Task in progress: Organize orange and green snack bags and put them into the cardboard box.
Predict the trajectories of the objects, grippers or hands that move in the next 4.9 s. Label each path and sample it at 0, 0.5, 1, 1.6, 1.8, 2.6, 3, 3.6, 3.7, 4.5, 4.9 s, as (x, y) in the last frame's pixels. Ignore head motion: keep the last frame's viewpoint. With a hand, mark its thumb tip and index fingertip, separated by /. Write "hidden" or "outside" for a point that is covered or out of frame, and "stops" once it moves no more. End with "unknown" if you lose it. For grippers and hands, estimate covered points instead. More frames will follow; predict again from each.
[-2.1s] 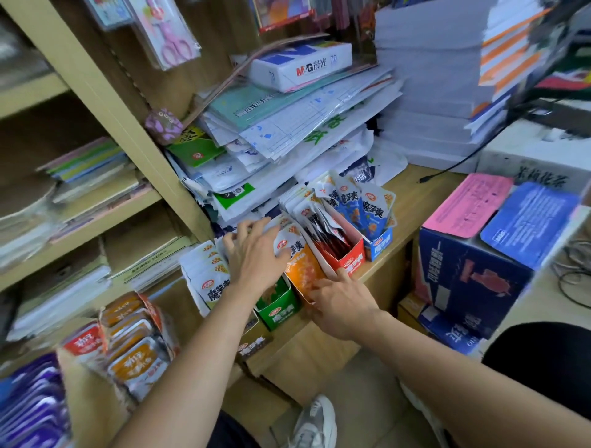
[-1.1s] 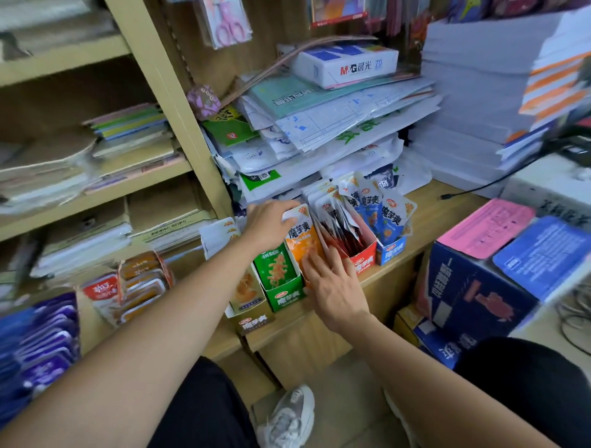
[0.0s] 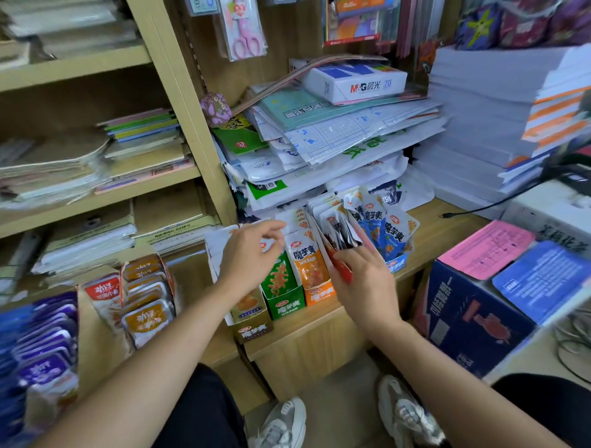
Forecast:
red snack bag: (347, 236) (352, 237) (368, 224) (351, 237) (351, 233) (360, 236) stops
red snack bag: (334, 237) (339, 235) (346, 235) (334, 243) (333, 242) (340, 233) stops
left hand: (280, 238)/(285, 222) (343, 234)/(344, 215) (350, 219)/(345, 210) (330, 229)/(308, 207) (330, 229)/(310, 223) (326, 216)/(323, 199) (336, 231)/(334, 214) (334, 219)/(330, 208) (341, 212)/(335, 211) (328, 229)/(334, 216) (335, 223)/(328, 211)
right hand: (334, 266)/(335, 261) (352, 253)/(352, 229) (376, 224)/(371, 223) (360, 235)/(361, 211) (363, 229)/(367, 207) (353, 236)/(361, 213) (359, 233)/(363, 212) (353, 236)/(358, 212) (355, 238)/(358, 213) (365, 228)/(365, 226) (361, 227)/(366, 217)

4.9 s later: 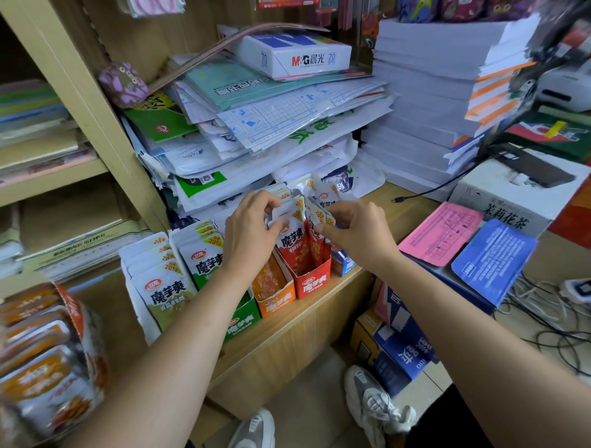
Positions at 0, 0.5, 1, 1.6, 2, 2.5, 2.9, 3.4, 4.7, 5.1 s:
red snack bag: (319, 232) (315, 238) (323, 219) (346, 201) (348, 196) (313, 233) (301, 247) stops
red snack bag: (293, 236) (295, 246) (301, 252) (293, 235) (288, 222) (285, 230) hidden hidden hidden hidden
left hand: (286, 219)/(278, 206) (297, 219)/(298, 217) (301, 240)/(308, 233) (280, 197)/(281, 190) (272, 189)/(270, 188) (276, 206)/(283, 197) (257, 215)/(258, 206) (278, 222)/(278, 207) (265, 204)/(265, 185) (285, 218)/(282, 191)
right hand: (317, 223)/(321, 211) (317, 241)/(313, 230) (330, 217)/(335, 224) (374, 182)/(371, 179) (374, 178)/(374, 178) (327, 204)/(319, 204) (307, 234)/(323, 206) (290, 264)/(315, 209) (290, 273)/(314, 207) (296, 275)/(305, 215)

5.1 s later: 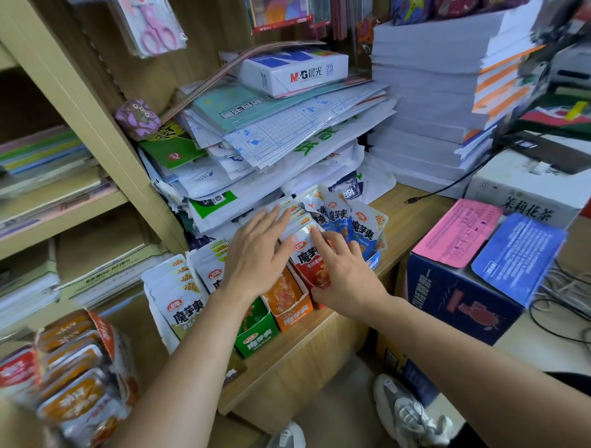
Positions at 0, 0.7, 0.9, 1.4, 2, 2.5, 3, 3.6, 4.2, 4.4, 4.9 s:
red snack bag: (309, 257) (322, 257) stops
blue snack bag: (366, 228) (366, 228) (366, 230) (375, 209) (375, 220) (391, 233) (412, 174) (373, 222) (363, 223) (360, 227) (354, 236)
bunch of blue snack bags: (332, 214) (332, 214) (347, 223) (346, 218) (352, 226) (358, 230) (354, 222) (352, 218) (352, 221) (350, 224) (345, 231)
blue cardboard snack box: (373, 258) (373, 258) (373, 258) (373, 258) (369, 240) (391, 239) (391, 239) (391, 239) (376, 250) (373, 256) (369, 273)
left hand: (295, 232)/(289, 205) (319, 222)/(319, 207) (348, 205)/(353, 191) (342, 195)/(340, 197) (340, 203)/(336, 206) (349, 196)/(347, 195) (342, 192)/(337, 191) (344, 199)/(341, 201) (344, 204)/(343, 207) (338, 200)/(336, 199) (340, 212)/(339, 202)
right hand: (311, 286)/(314, 226) (385, 215)/(395, 206) (369, 237)/(373, 228) (384, 206)/(388, 213) (357, 256)/(367, 204) (390, 239)/(396, 239) (445, 158)/(439, 160) (374, 217)/(371, 194) (363, 257)/(370, 200) (361, 264)/(371, 225) (354, 256)/(349, 214)

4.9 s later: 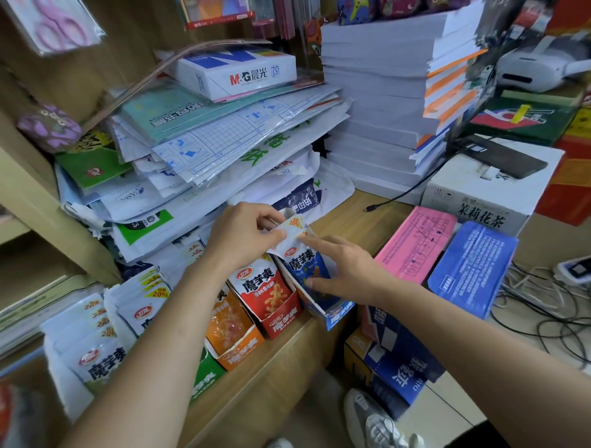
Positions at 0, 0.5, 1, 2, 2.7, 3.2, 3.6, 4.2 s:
blue snack bag: (302, 260) (301, 255) (306, 263) (306, 273) (310, 264) (313, 264) (318, 264) (329, 274)
bunch of blue snack bags: (295, 250) (295, 249) (299, 255) (299, 264) (302, 255) (290, 243) stops
blue cardboard snack box: (322, 299) (322, 299) (322, 299) (320, 294) (321, 284) stops
left hand: (288, 231)/(286, 220) (282, 219)/(280, 217) (294, 228)/(297, 223) (296, 248)/(285, 242) (295, 231)/(294, 235) (259, 215)/(265, 207) (263, 216)/(274, 213) (285, 231)/(275, 239)
right hand: (304, 279)/(299, 232) (303, 281)/(302, 248) (307, 270)/(325, 238) (313, 285)/(330, 268) (307, 264)/(310, 227) (316, 261)/(309, 246) (322, 259)/(318, 246) (333, 279)/(326, 265)

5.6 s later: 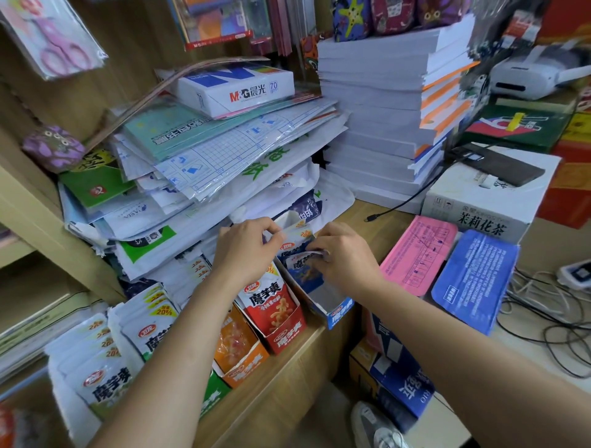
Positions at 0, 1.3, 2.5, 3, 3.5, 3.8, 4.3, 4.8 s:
blue snack bag: (303, 267) (295, 263) (293, 263) (293, 264) (285, 260) (284, 259) (295, 267) (289, 272)
bunch of blue snack bags: (295, 246) (286, 243) (284, 244) (282, 245) (277, 246) stops
left hand: (282, 226)/(280, 235) (288, 245)/(280, 203) (269, 233)/(272, 221) (260, 226)/(267, 210) (248, 227)/(257, 218) (255, 231)/(263, 215) (265, 246)/(272, 228) (234, 267)/(243, 259)
right hand: (310, 262)/(308, 251) (292, 259)/(298, 248) (303, 278)/(311, 258) (293, 268)/(287, 220) (286, 260)/(275, 218) (287, 261)/(274, 218) (299, 254)/(287, 212) (295, 273)/(290, 244)

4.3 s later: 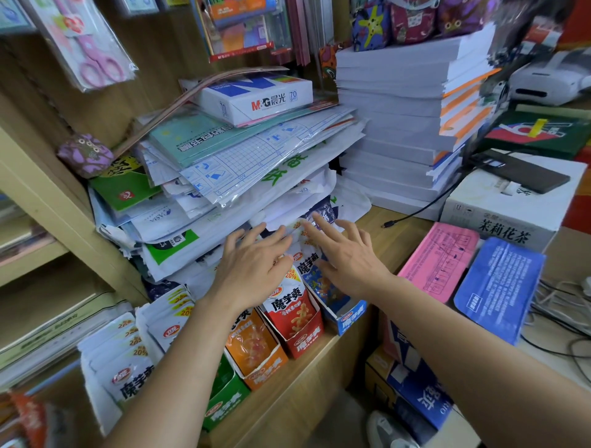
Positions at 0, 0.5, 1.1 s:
blue cardboard snack box: (339, 306) (339, 306) (327, 296)
left hand: (286, 251)/(292, 233) (258, 271)/(266, 263) (317, 403)/(312, 348)
right hand: (319, 259)/(307, 218) (316, 278)/(310, 249) (338, 314)/(323, 272)

